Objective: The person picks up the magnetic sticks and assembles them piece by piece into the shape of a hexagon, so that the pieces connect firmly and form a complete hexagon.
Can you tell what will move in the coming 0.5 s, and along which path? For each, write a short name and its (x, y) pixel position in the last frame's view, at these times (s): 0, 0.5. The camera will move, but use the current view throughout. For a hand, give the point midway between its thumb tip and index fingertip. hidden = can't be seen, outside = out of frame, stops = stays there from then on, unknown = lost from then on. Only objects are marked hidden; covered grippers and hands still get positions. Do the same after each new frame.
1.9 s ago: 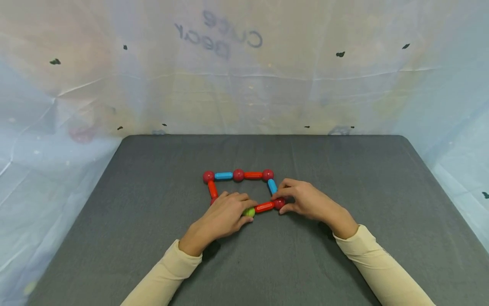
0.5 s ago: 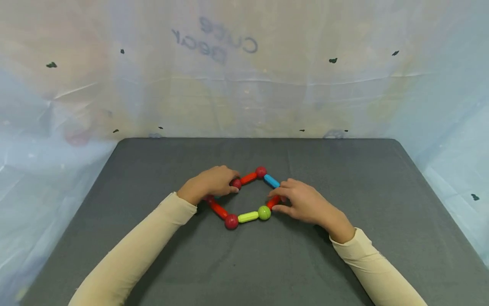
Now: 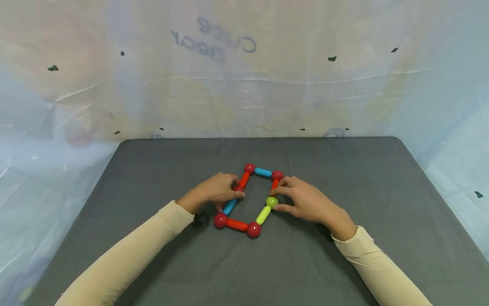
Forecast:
left hand: (239, 192) (227, 196)

